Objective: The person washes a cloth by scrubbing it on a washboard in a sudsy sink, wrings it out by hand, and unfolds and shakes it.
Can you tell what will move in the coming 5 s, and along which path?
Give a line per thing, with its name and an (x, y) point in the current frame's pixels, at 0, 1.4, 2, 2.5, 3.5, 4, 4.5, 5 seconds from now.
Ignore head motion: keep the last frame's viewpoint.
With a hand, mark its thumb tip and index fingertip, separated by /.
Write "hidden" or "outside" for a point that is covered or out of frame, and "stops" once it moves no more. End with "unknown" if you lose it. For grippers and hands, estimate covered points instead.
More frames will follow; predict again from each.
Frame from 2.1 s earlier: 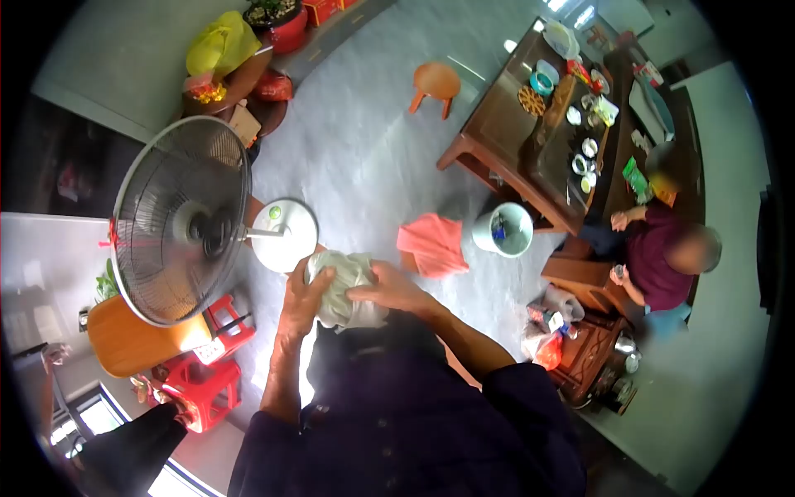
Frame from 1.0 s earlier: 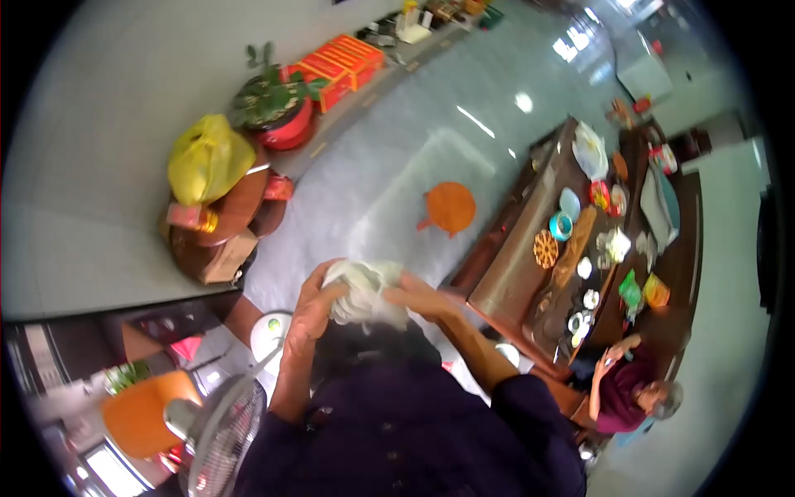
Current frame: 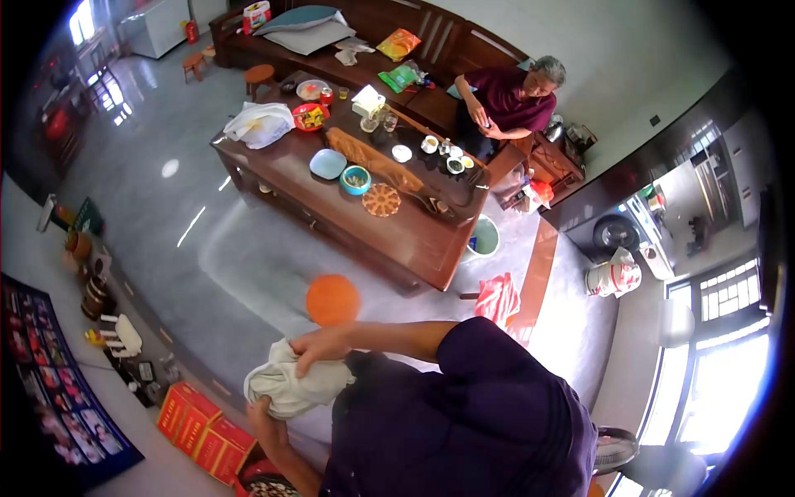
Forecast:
white cloth: (293, 383) (130, 142) (129, 111) (118, 100) (130, 57) (142, 47) (136, 46) (130, 46)
left hand: (266, 398)/(261, 379) (126, 140)/(131, 141) (130, 128)/(126, 125) (120, 106)/(126, 104) (127, 58)/(131, 60) (132, 53)/(140, 53) (131, 47)/(134, 49) (130, 46)/(130, 48)
right hand: (297, 377)/(285, 377) (143, 121)/(146, 121) (128, 98)/(126, 95) (118, 99)/(109, 99) (134, 48)/(134, 52) (147, 39)/(147, 41) (142, 42)/(141, 41) (137, 43)/(144, 42)

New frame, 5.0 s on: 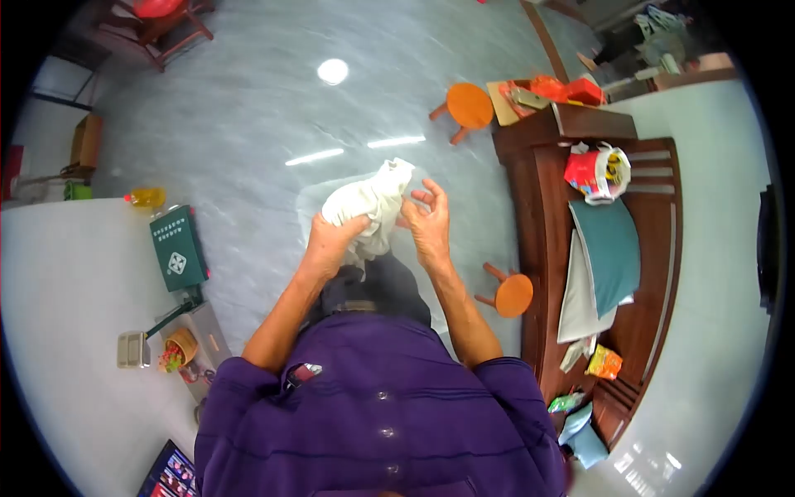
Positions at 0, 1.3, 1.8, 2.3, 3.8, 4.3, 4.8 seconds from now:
white cloth: (369, 207) (381, 102) (388, 84) (406, 35) (299, 133) (325, 128) (381, 114)
left hand: (368, 219)/(366, 197) (375, 107)/(368, 93) (302, 71)/(301, 67) (308, 43)/(309, 37) (312, 105)/(315, 91) (319, 121)/(327, 106) (325, 130)/(343, 126)
right hand: (403, 198)/(425, 180) (406, 95)/(391, 98) (468, 90)/(462, 84) (478, 46)/(473, 47) (329, 142)/(320, 119) (423, 95)/(368, 119) (443, 71)/(429, 69)

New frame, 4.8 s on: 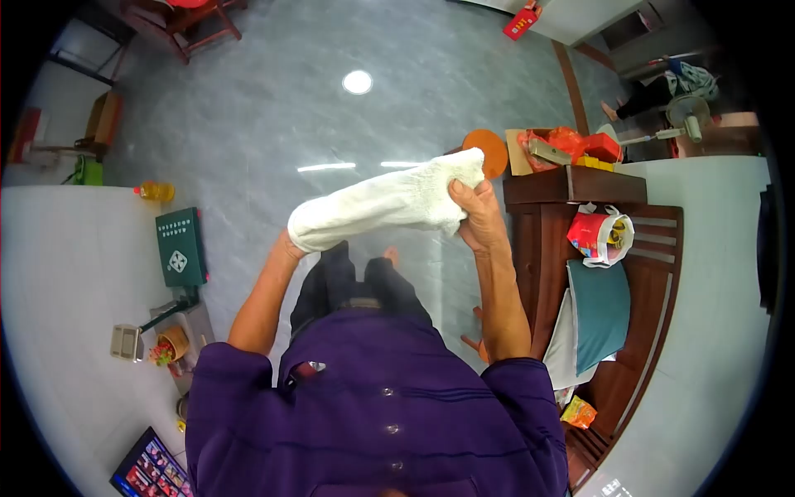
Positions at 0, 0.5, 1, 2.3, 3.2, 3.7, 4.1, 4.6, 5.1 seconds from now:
white cloth: (388, 201) (410, 203) (403, 164) (324, 129) (302, 131) (347, 142) (370, 107) (382, 104) (403, 98)
left hand: (332, 199)/(351, 195) (341, 208)/(349, 200) (314, 146)/(308, 143) (217, 123)/(214, 109) (187, 133)/(172, 134) (245, 122)/(243, 115) (286, 70)/(288, 65) (309, 47)/(297, 55) (316, 80)/(305, 75)
right hand: (454, 180)/(442, 168) (477, 179)/(467, 173) (491, 142)/(483, 143) (387, 104)/(395, 98) (407, 111)/(413, 97) (438, 119)/(437, 114) (473, 95)/(468, 93) (497, 91)/(492, 92) (515, 90)/(509, 87)

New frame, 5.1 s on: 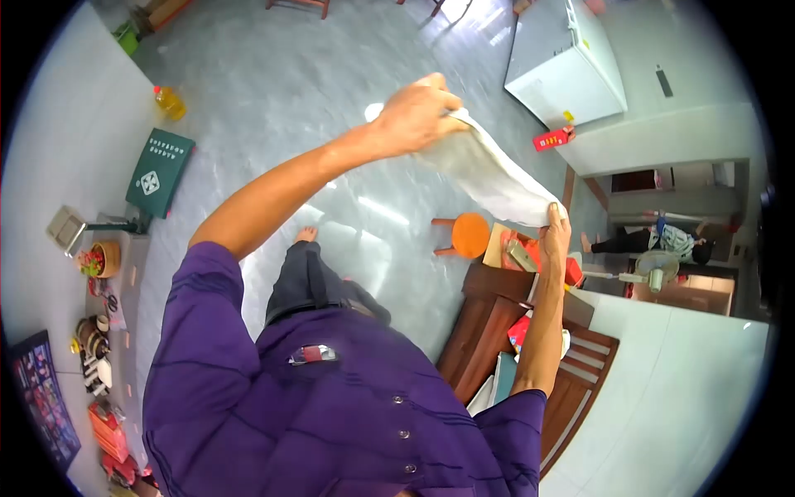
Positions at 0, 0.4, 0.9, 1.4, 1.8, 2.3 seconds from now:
white cloth: (488, 170) (429, 197) (400, 232) (423, 262) (455, 267) (456, 258)
left hand: (466, 125)/(453, 112) (391, 134)/(376, 141) (408, 229)/(402, 215) (410, 234)/(408, 219) (437, 257)/(442, 239) (459, 249)/(461, 236)
right hand: (553, 204)/(548, 199) (497, 218)/(490, 215) (408, 232)/(405, 221) (445, 251)/(436, 240) (486, 271)/(479, 259) (467, 276)/(469, 262)

